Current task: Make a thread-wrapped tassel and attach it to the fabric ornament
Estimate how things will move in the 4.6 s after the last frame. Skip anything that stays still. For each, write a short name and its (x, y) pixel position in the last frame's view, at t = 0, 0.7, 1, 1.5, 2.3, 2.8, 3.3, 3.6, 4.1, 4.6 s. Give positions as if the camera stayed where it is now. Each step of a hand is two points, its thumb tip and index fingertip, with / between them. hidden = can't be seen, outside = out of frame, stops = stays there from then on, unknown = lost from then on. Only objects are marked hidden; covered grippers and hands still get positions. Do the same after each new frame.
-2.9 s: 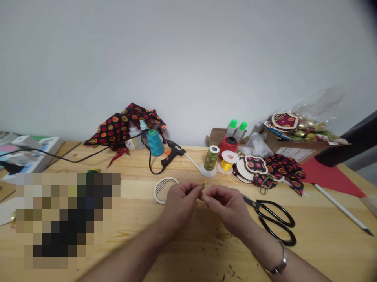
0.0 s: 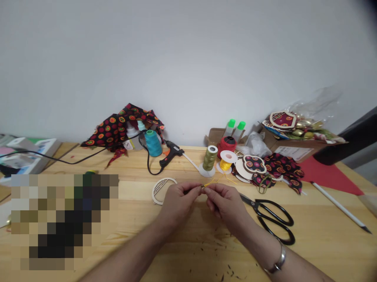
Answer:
olive green tassel with yellow cord: (203, 189) (201, 189) (201, 189) (201, 191) (200, 187) (201, 187) (206, 188) (208, 190) (215, 184) (227, 175)
left hand: (202, 187)/(206, 187) (199, 188)/(202, 192) (199, 190)/(204, 193) (199, 190)/(203, 196) (202, 185)/(200, 195) (204, 185)/(197, 194) (206, 186)/(204, 198) (210, 191)/(208, 202) (211, 196)/(210, 206) (215, 207)/(218, 220)
right hand: (204, 188)/(202, 196) (207, 193)/(198, 192) (209, 196)/(199, 197) (208, 200)/(201, 205) (205, 215)/(198, 212) (203, 192)/(199, 198) (207, 185)/(206, 193) (207, 185)/(208, 193) (224, 168)/(225, 179) (234, 164)/(231, 169)

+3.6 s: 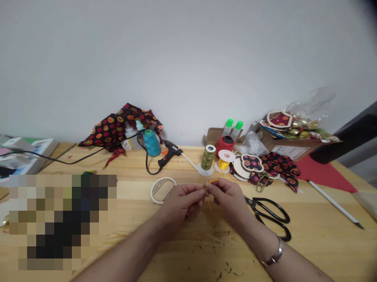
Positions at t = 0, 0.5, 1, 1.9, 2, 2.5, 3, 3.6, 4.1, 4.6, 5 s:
olive green tassel with yellow cord: (206, 189) (213, 183) (224, 173) (196, 188) (195, 187) (194, 188) (192, 181) (201, 193) (203, 196) (210, 185) (194, 210)
left hand: (207, 190)/(206, 200) (209, 195)/(208, 205) (213, 205)/(216, 218) (202, 187)/(200, 194) (201, 186)/(199, 193) (201, 186)/(198, 194) (200, 183)/(198, 189) (208, 194)/(203, 207) (202, 187)/(210, 195) (208, 205)/(212, 199) (206, 214)/(217, 205)
right hand: (205, 184)/(206, 192) (222, 167)/(223, 177) (231, 162)/(228, 167) (198, 209)/(194, 213) (197, 211)/(193, 215) (194, 220)/(194, 229) (187, 237)/(194, 238) (199, 192)/(198, 193) (209, 179)/(212, 186) (217, 172)/(217, 172) (200, 200)/(190, 189)

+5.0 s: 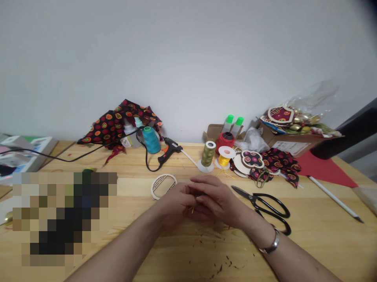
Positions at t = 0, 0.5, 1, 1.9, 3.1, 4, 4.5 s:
olive green tassel with yellow cord: (194, 205) (200, 188) (200, 193) (191, 192) (184, 212) (183, 212) (188, 219)
olive green thread spool: (208, 154) (208, 154) (208, 154) (208, 154) (208, 154) (198, 139) (199, 139)
left hand: (206, 210)/(217, 201) (202, 186)/(203, 182) (202, 183)/(204, 183) (186, 172)/(189, 171) (202, 183)/(202, 189) (201, 183)/(202, 190) (207, 188)/(207, 196)
right hand: (200, 195)/(189, 185) (206, 186)/(202, 189) (202, 185)/(201, 194) (194, 207)/(191, 215) (215, 165)/(217, 155) (200, 137)/(199, 124) (204, 183)/(203, 180)

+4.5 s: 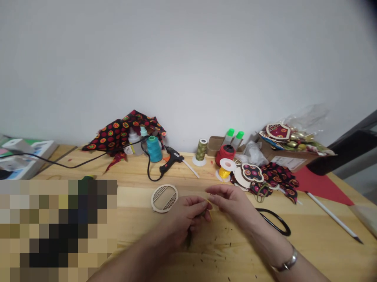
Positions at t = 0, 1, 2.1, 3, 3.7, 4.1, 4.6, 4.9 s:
olive green tassel with yellow cord: (190, 233) (191, 229) (205, 207) (210, 207) (209, 206) (209, 210) (209, 207) (208, 206)
left hand: (210, 201)/(210, 210) (209, 200)/(210, 207) (206, 205)/(211, 211) (209, 205)/(211, 219) (210, 204)/(213, 215) (211, 206)/(213, 212) (210, 204)/(208, 218) (210, 201)/(211, 213)
right hand: (208, 196)/(205, 193) (212, 193)/(212, 194) (211, 202)/(210, 202) (214, 198)/(217, 203) (210, 200)/(210, 201) (210, 201)/(212, 205) stops

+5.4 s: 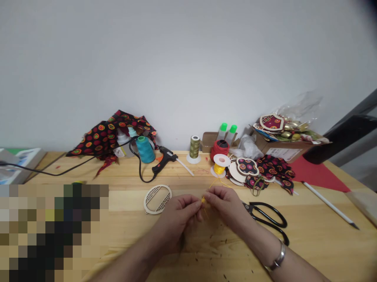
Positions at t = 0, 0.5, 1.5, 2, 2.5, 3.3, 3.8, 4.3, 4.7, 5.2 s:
olive green tassel with yellow cord: (185, 233) (185, 235) (214, 224) hidden hidden hidden hidden (204, 207) (210, 222) (212, 225)
flower-shaped fabric and wood ornament: (247, 166) (247, 166) (247, 166) (247, 165) (247, 164) (186, 202) (187, 184) (189, 180) (193, 180) (195, 181)
round wooden lattice frame: (158, 199) (158, 199) (156, 197) (155, 195) (165, 185) stops
left hand: (203, 201)/(201, 215) (203, 200)/(204, 215) (183, 192)/(181, 186) (165, 198)/(172, 191) (172, 196)/(181, 183) (184, 182)/(189, 193) (187, 183)/(188, 179) (191, 186)/(191, 181) (195, 192)/(196, 188) (195, 194)/(198, 187)
right hand: (202, 195)/(204, 203) (200, 198)/(201, 201) (216, 203)/(215, 205) (239, 174)/(242, 171) (244, 172)/(248, 172) (207, 226)/(194, 215) (210, 200)/(203, 181) (197, 207)/(200, 209) (198, 207)/(201, 219) (199, 208)/(200, 218)

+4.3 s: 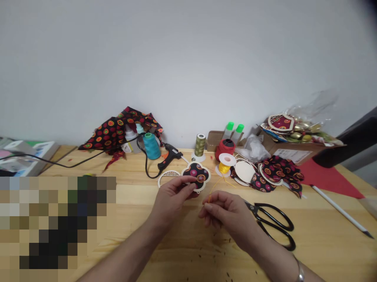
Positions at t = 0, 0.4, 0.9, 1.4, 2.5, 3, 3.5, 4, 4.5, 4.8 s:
olive green tassel with yellow cord: (209, 204) (215, 219) (217, 223) (216, 220) (218, 218) stops
flower-shaped fabric and wood ornament: (196, 177) (200, 177) (202, 178) (204, 180) (206, 183) (206, 183) (205, 182) (204, 180) (202, 179) (201, 179)
left hand: (197, 184)/(196, 178) (200, 189)/(202, 186) (201, 191)/(204, 185) (201, 192)/(205, 186) (201, 194)/(212, 187) (201, 195)/(210, 186) (201, 197)/(208, 183) (201, 195)/(207, 182) stops
right hand: (202, 204)/(205, 206) (203, 204)/(206, 216) (204, 205)/(206, 215) (206, 202)/(208, 214) (207, 201)/(207, 212) (208, 199)/(207, 210) (208, 199)/(208, 212) (208, 198)/(208, 210) (208, 196)/(209, 207) (208, 195)/(208, 206)

